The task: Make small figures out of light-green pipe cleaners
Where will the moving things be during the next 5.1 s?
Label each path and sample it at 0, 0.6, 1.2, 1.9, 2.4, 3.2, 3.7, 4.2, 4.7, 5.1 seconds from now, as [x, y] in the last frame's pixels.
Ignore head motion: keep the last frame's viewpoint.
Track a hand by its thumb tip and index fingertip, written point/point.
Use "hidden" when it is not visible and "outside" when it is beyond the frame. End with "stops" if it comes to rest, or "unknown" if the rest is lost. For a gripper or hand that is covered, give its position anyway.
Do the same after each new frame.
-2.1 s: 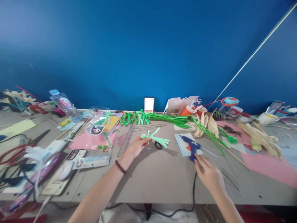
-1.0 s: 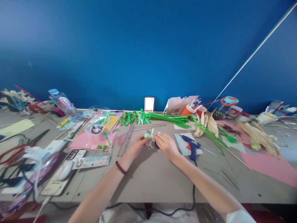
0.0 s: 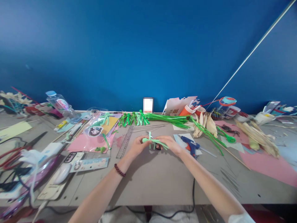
light-green pipe cleaner figure: [152, 141] [151, 136] [150, 140] [157, 144] [151, 137] [154, 144] [153, 139] [151, 138] [152, 142] [159, 147]
left hand: [152, 141]/[151, 142] [149, 138]/[149, 140] [152, 141]/[151, 141] [156, 145]/[156, 145] [150, 139]/[149, 140] [154, 145]/[155, 145] [153, 141]/[151, 143] [150, 140]/[149, 142] [152, 144]/[154, 143] [154, 146]/[157, 146]
right hand: [159, 139]/[153, 142] [154, 143]/[150, 142] [156, 145]/[150, 143] [158, 139]/[156, 144] [154, 144]/[153, 145] [156, 140]/[157, 141] [155, 143]/[154, 144] [156, 142]/[154, 143] [158, 140]/[155, 143] [157, 144]/[157, 146]

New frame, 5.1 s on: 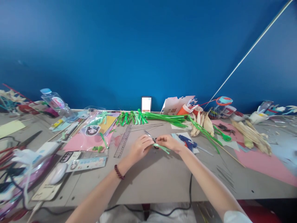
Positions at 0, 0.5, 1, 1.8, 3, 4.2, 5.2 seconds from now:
light-green pipe cleaner figure: [157, 146] [151, 138] [150, 139] [153, 140] [153, 139] [153, 143] [153, 141]
left hand: [153, 145]/[156, 145] [150, 137]/[150, 142] [152, 141]/[150, 143] [148, 137]/[151, 140] [146, 134]/[149, 137] [152, 142]/[151, 143] [152, 141]/[151, 142]

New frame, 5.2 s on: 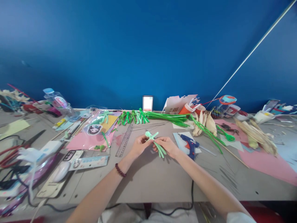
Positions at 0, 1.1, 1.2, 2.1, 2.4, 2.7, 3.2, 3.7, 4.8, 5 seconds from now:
light-green pipe cleaner figure: [154, 141] [150, 138] [150, 138] [149, 138] [147, 135] [148, 135] [148, 134] [148, 136] stops
long light-green pipe cleaner: hidden hidden hidden [160, 108] [157, 114] [157, 139] [144, 174] [141, 176] stops
left hand: [153, 141]/[152, 141] [150, 138]/[148, 140] [150, 137]/[148, 140] [148, 136]/[147, 138] [146, 133]/[145, 136] [145, 133]/[144, 135] [146, 135]/[145, 134] [148, 135]/[147, 138] stops
right hand: [154, 140]/[153, 144] [173, 118]/[170, 118] [172, 117]/[170, 118] [172, 107]/[171, 109] [170, 113]/[170, 116] [171, 143]/[170, 145] [164, 168]/[163, 174] [153, 166]/[150, 164] [191, 148]/[195, 155] [192, 147]/[194, 152]

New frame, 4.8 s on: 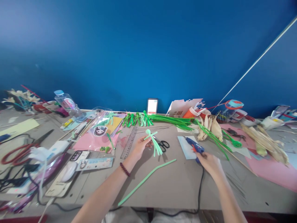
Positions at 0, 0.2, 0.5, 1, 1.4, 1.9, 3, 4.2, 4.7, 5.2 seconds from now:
blue hot glue gun: [196, 147] [198, 147] [202, 149] [184, 141] [178, 146] stops
right hand: [196, 153]/[200, 160] [197, 152]/[200, 157] [197, 155]/[198, 154] [180, 149]/[177, 145] [177, 148]/[173, 152] [171, 150]/[171, 157] [170, 150]/[170, 158] [170, 151]/[170, 156] [171, 150]/[171, 157] [171, 150]/[169, 155]

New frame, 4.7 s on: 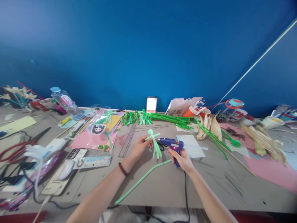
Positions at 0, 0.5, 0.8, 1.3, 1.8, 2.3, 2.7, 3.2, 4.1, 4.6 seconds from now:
light-green pipe cleaner figure: [154, 141] [154, 140] [154, 140] [148, 136] [150, 138] [151, 138] stops
blue hot glue gun: [174, 147] [175, 147] [176, 145] [196, 143] [202, 151] [196, 148] [192, 148] stops
long light-green pipe cleaner: [144, 177] [144, 177] [144, 177] [144, 177] [144, 177] [144, 177] [144, 177] [144, 177] [144, 174] [180, 157]
left hand: [154, 139]/[154, 142] [154, 139]/[153, 142] [153, 138]/[152, 143] [146, 135]/[147, 136] [148, 136]/[149, 138] stops
right hand: [169, 149]/[169, 156] [170, 149]/[168, 154] [171, 146]/[169, 152] [198, 138]/[189, 144] [202, 157]/[201, 160] [193, 159]/[192, 157] [191, 156]/[192, 154] [195, 154]/[196, 150] [173, 160]/[172, 162] [198, 126]/[190, 131]

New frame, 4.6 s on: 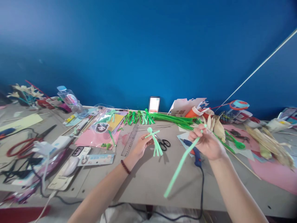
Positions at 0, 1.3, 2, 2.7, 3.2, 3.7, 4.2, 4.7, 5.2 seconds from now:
long light-green pipe cleaner: [184, 157] [160, 140] hidden hidden hidden hidden hidden [185, 146] [187, 146]
right hand: [202, 126]/[194, 132] [160, 138]/[159, 141] [160, 139]/[159, 140] [159, 139]/[159, 141] [159, 139]/[157, 141] stops

